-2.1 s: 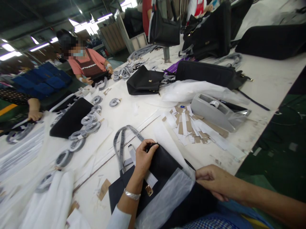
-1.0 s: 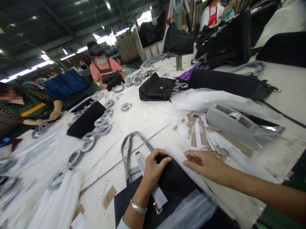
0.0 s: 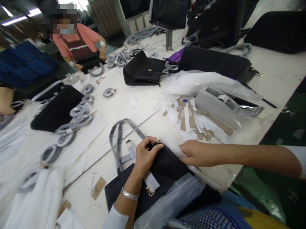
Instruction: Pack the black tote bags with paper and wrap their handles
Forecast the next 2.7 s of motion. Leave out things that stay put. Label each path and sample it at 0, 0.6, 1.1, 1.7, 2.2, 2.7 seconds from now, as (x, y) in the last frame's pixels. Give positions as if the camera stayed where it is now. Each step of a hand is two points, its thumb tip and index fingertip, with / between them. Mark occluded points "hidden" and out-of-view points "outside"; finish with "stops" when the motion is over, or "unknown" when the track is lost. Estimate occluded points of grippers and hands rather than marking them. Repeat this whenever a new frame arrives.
white foam sheet: (175, 143) (170, 145) (182, 158) (185, 162) stops
right hand: (183, 163)/(184, 164) (206, 186)/(196, 175) (209, 184)/(217, 188) (213, 175)/(204, 181) (203, 167)/(197, 162) (197, 172)/(200, 180)

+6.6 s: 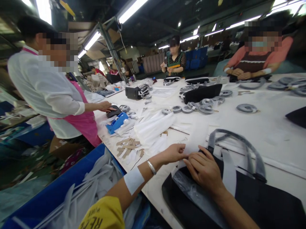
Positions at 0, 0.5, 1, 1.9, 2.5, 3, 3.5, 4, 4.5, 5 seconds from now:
black tote bag: (234, 197) (224, 178) (222, 165) (215, 205) (214, 195) (210, 187) (204, 181) (209, 180) (207, 180) (208, 183)
white foam sheet: (195, 141) (191, 147) (188, 149) (173, 182) (181, 193) (179, 186) (177, 184) (180, 180) (179, 183) (184, 185)
left hand: (192, 161)/(184, 157) (183, 165)/(186, 151) (182, 168)/(185, 166) (168, 198)/(170, 196) (179, 208)/(180, 204) (169, 207)/(173, 214) (166, 207)/(170, 216) (175, 205)/(176, 205) (166, 207)/(166, 210) (169, 200)/(175, 199)
right hand: (186, 161)/(187, 165) (187, 160)/(184, 164) (187, 158)/(182, 153) (180, 169)/(180, 173) (182, 190)/(187, 195) (184, 169)/(186, 168) (178, 164)/(177, 163) (187, 165)/(187, 161) (190, 165)/(191, 161) (190, 169)/(194, 163)

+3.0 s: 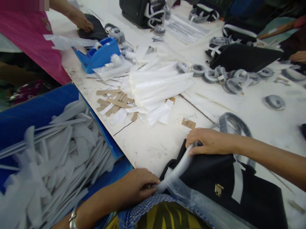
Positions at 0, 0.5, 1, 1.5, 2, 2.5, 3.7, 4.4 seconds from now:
black tote bag: (222, 191) (220, 185) (223, 182) (222, 182) (223, 187) (230, 191) outside (212, 220)
white foam sheet: (177, 170) (177, 170) (179, 164) (177, 166) (185, 173) (178, 165) (166, 187) (166, 187)
white paper strip: (238, 181) (238, 181) (238, 181) (238, 181) (238, 181) (238, 181) (238, 181) (256, 180)
left hand: (159, 188)/(161, 191) (157, 188)/(158, 195) (167, 186)/(165, 182) (156, 187)/(155, 190) (160, 177)/(167, 180) (170, 175)/(171, 166) (224, 181)/(224, 174) (227, 161)/(228, 159)
right hand: (189, 154)/(188, 151) (186, 149)/(180, 143) (196, 152)/(195, 147) (197, 151)/(197, 145) (200, 160)/(207, 153) (186, 145)/(186, 128) (252, 190)/(247, 176) (251, 196)/(240, 196)

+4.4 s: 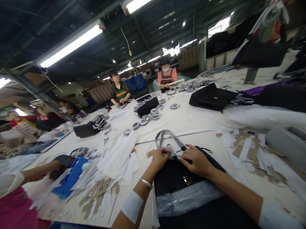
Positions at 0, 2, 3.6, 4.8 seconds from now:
black tote bag: (194, 194) (189, 182) (188, 180) (191, 184)
white paper strip: (171, 150) (163, 143) (164, 128) (164, 149)
left hand: (169, 153)/(170, 151) (164, 132)/(163, 134) (171, 140)/(169, 141) (161, 135)/(159, 135)
right hand: (180, 158)/(183, 162) (166, 142)/(165, 143) (171, 143)/(168, 135) (167, 151)/(166, 151)

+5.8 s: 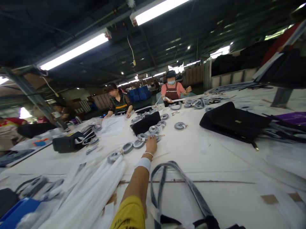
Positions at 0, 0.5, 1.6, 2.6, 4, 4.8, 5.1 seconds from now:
coiled wrapped shoulder strap: (155, 137) (161, 138) (193, 188) (188, 192) (185, 184) (201, 195) (216, 195)
white paper strip: outside (153, 210) hidden hidden hidden hidden hidden
left hand: (159, 140)/(157, 137) (158, 137)/(160, 138) (184, 192)/(187, 181) (182, 199)/(177, 177) (180, 199)/(179, 184) (168, 164)/(166, 161) (166, 161)/(163, 157)

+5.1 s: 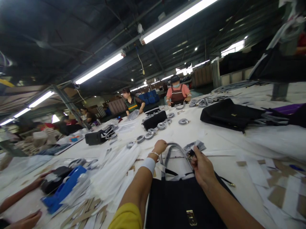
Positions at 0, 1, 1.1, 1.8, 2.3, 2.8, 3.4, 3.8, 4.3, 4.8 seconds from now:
black tote bag: (189, 207) (188, 198) (187, 198) (193, 204) (198, 211) (198, 209) (194, 207) (184, 201) (193, 214) outside
coiled wrapped shoulder strap: (194, 149) (192, 148) (190, 147) (180, 152) (183, 151) (185, 152) (185, 154) (180, 154) (175, 155) (170, 155)
left hand: (169, 144)/(168, 142) (175, 137)/(174, 141) (176, 135)/(173, 139) (179, 136)/(180, 137) (176, 143)/(177, 142) (178, 150)/(179, 146) (177, 156)/(180, 150) (174, 155)/(177, 152) (173, 158)/(173, 153) (171, 156)/(169, 152)
right hand: (192, 146)/(194, 152) (191, 145)/(192, 150) (189, 145)/(190, 149) (176, 152)/(173, 154) (179, 151)/(174, 150) (181, 151)/(175, 151) (181, 153)/(177, 153) (177, 159)/(175, 155) (175, 156)/(172, 161) (210, 163)/(211, 165)

